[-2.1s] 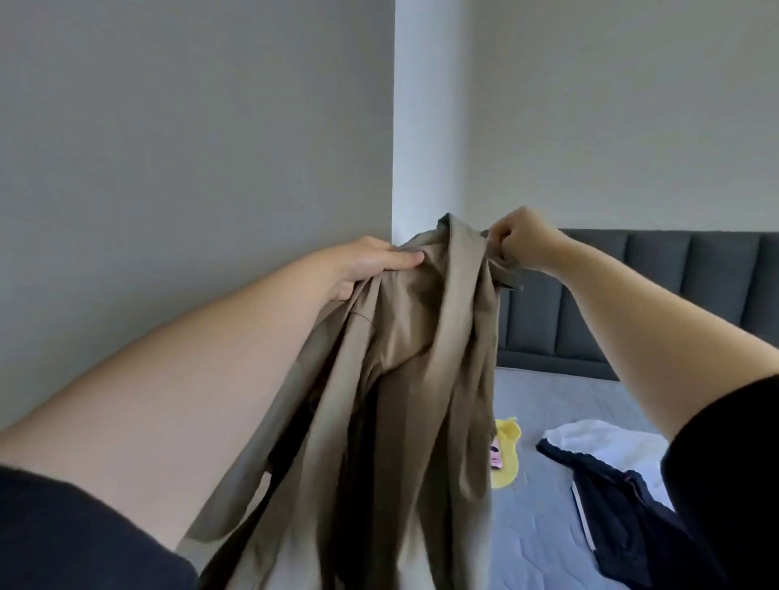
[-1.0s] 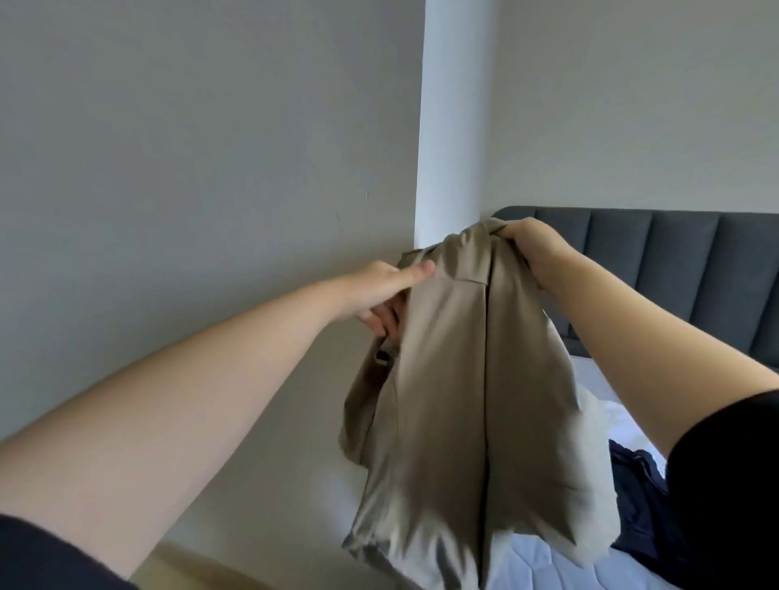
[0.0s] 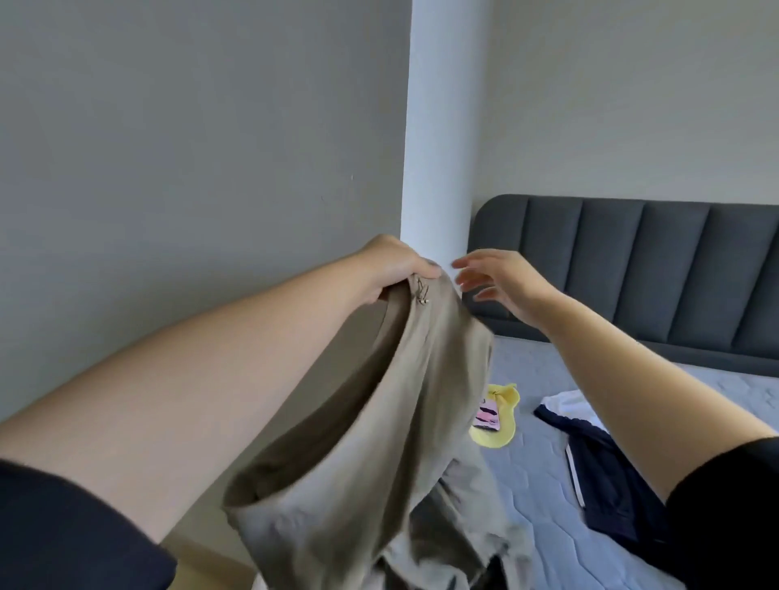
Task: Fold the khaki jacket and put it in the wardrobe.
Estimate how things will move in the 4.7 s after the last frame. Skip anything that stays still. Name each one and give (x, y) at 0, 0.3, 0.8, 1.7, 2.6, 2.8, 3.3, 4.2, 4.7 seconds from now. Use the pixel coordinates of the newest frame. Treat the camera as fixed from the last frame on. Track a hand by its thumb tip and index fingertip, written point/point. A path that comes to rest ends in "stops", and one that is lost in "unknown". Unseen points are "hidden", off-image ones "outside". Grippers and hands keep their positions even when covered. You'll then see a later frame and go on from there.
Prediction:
khaki jacket: (396, 444) (382, 444) (439, 439) (441, 397) (566, 287) (566, 314) (494, 395) (541, 358) (600, 282)
left hand: (439, 276)/(429, 273) (435, 288)/(421, 287) (347, 271)/(362, 281) (450, 280)/(444, 306) (530, 60)/(530, 32) (545, 254)/(537, 270) (480, 260)/(493, 257) (515, 121)/(512, 103) outside
right hand: (467, 272)/(451, 278) (412, 327)/(406, 312) (438, 352)/(424, 348) (479, 227)/(470, 219) (715, 102)/(713, 89) (645, 140)/(628, 135) (728, 202)/(694, 220) (702, 141)/(692, 156) outside

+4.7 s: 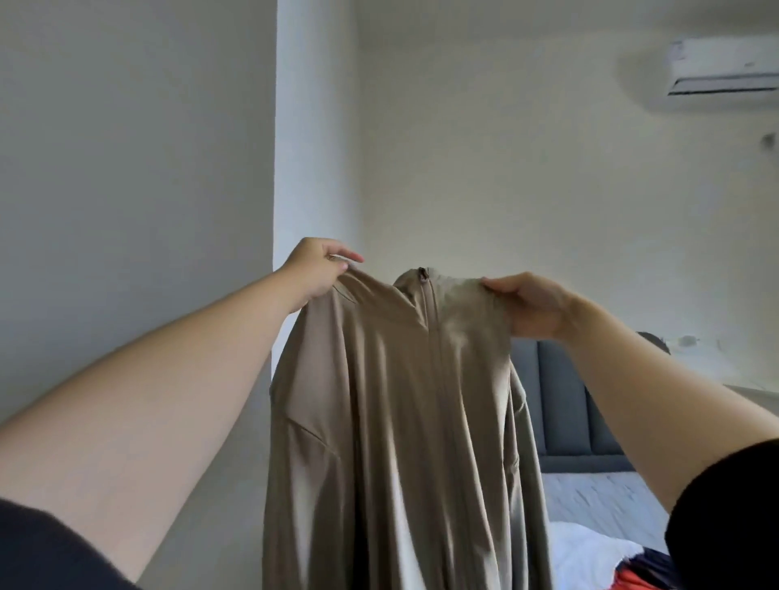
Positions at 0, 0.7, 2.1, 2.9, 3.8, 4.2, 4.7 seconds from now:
khaki jacket: (402, 432) (404, 468) (449, 511) outside outside outside outside
left hand: (338, 262)/(362, 259) (360, 377)/(370, 347) (356, 288)/(348, 296) outside outside outside outside
right hand: (480, 288)/(460, 298) (447, 299)/(456, 313) (596, 279)/(576, 264) (519, 586)/outside outside outside outside

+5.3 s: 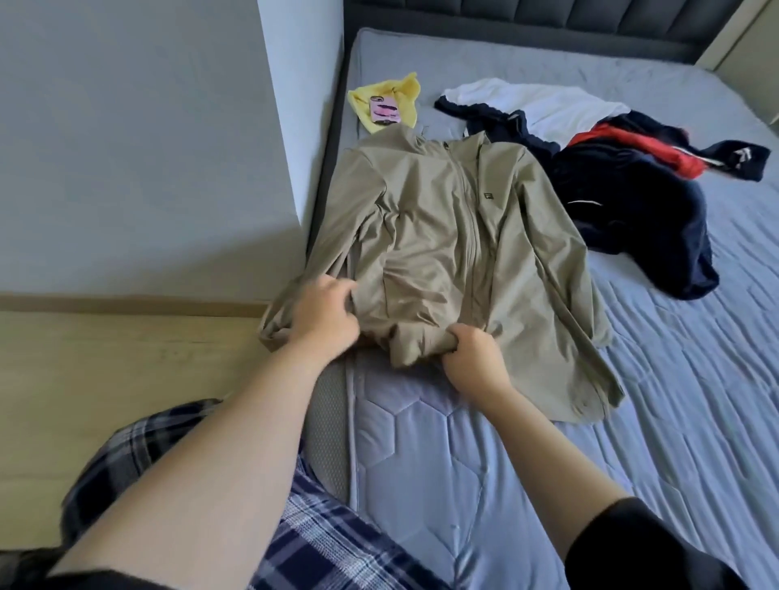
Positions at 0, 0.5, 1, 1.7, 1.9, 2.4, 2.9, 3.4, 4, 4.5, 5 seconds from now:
khaki jacket: (444, 249) (453, 263) (446, 260) (453, 289) (471, 271) (459, 262) (454, 262) (462, 280) (457, 303) (463, 298) (450, 297)
left hand: (341, 316)/(351, 284) (416, 338)/(418, 348) (365, 351)/(379, 352) (408, 419)/(445, 367) (405, 345)/(424, 328) (386, 309)/(393, 317) (381, 319)/(386, 331) (401, 355)/(433, 355) (403, 437)/(389, 437) (441, 385)/(446, 350) (494, 375)/(489, 334)
right hand: (451, 356)/(448, 351) (448, 395)/(464, 334) (538, 322)/(531, 317) (553, 388)/(551, 396) (654, 350)/(639, 331) (530, 367)/(520, 355) (543, 358)/(562, 376) (670, 389)/(668, 383) (657, 424)/(647, 413) (562, 367)/(564, 386) (584, 322)/(589, 333)

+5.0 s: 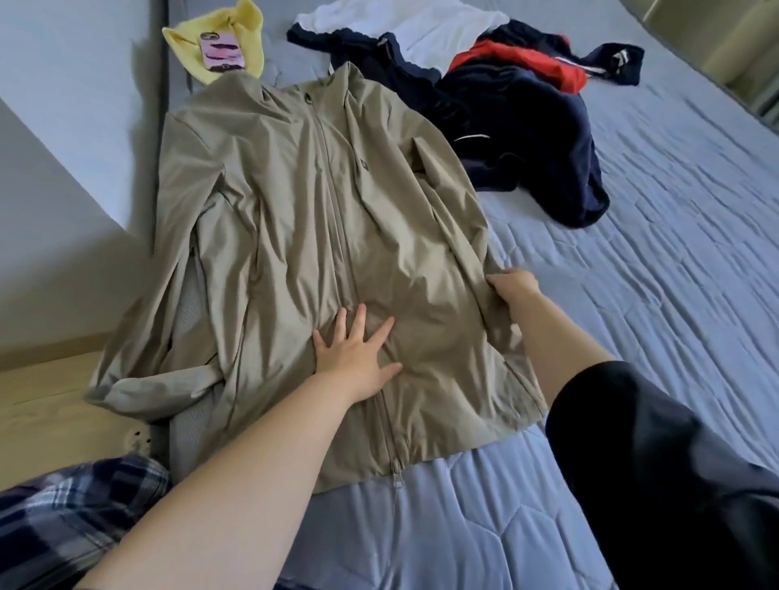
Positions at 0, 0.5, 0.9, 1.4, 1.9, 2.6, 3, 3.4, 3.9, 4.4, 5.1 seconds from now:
khaki jacket: (341, 280) (347, 284) (335, 290) (328, 286) (337, 295) (337, 287) (333, 290) (338, 290) (339, 288) (332, 291) (333, 294)
left hand: (401, 360)/(390, 313) (387, 353)/(383, 313) (329, 317)/(342, 316) (327, 322)/(319, 316) (352, 342)/(350, 349) (326, 327)/(324, 339) (349, 332)/(337, 355) (297, 320)/(301, 343) (323, 322)/(326, 339) (349, 347)/(350, 338) (313, 345)/(333, 338)
right hand: (488, 275)/(496, 283) (599, 161)/(597, 176) (437, 332)/(420, 302) (394, 297)/(389, 322) (398, 328)/(395, 327) (405, 325)/(406, 335) (374, 341)/(388, 344) (424, 333)/(415, 336) (406, 320)/(397, 318) (388, 324)/(381, 324) (382, 356)/(381, 354)

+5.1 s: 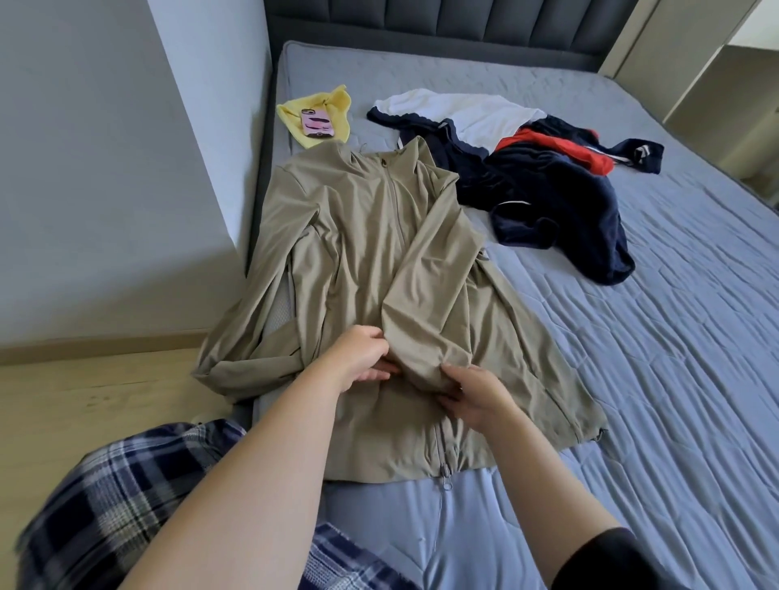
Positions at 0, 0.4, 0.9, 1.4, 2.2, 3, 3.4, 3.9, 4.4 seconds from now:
left hand: (381, 350)/(398, 346) (378, 327)/(398, 313) (379, 351)/(389, 344) (383, 342)/(364, 353) (385, 305)/(375, 327) (388, 303)/(387, 326) (385, 320)/(380, 311) (261, 331)/(262, 322) (211, 336)/(206, 342)
right hand: (437, 367)/(436, 364) (454, 337)/(449, 321) (435, 357)/(433, 365) (419, 349)/(417, 359) (451, 260)/(451, 269) (483, 251)/(487, 251) (426, 289)/(439, 270) (369, 326)/(383, 301) (366, 323)/(380, 300)

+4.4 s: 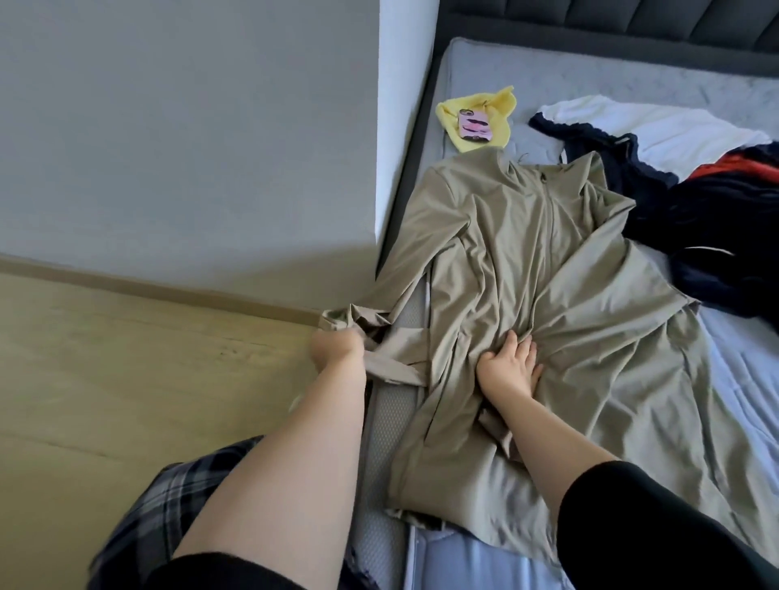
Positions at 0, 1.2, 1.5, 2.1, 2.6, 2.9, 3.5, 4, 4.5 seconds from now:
khaki jacket: (542, 347) (540, 352) (548, 362) (564, 360) (557, 354) (557, 352) (561, 354) (574, 363) (608, 361)
left hand: (343, 331)/(336, 334) (432, 329)/(454, 328) (506, 390)/(564, 357) (481, 365)/(476, 355) (444, 345)/(413, 326) (433, 349)/(421, 357) (512, 357)/(525, 368) (548, 361)/(561, 350) (648, 374)/(657, 358)
right hand: (493, 354)/(513, 332) (533, 303)/(512, 320) (527, 336)/(518, 337) (704, 304)/(679, 305) (650, 390)/(623, 396) (600, 404)/(605, 411) (628, 410)/(606, 401) (654, 382)/(649, 376) (749, 358)/(747, 334)

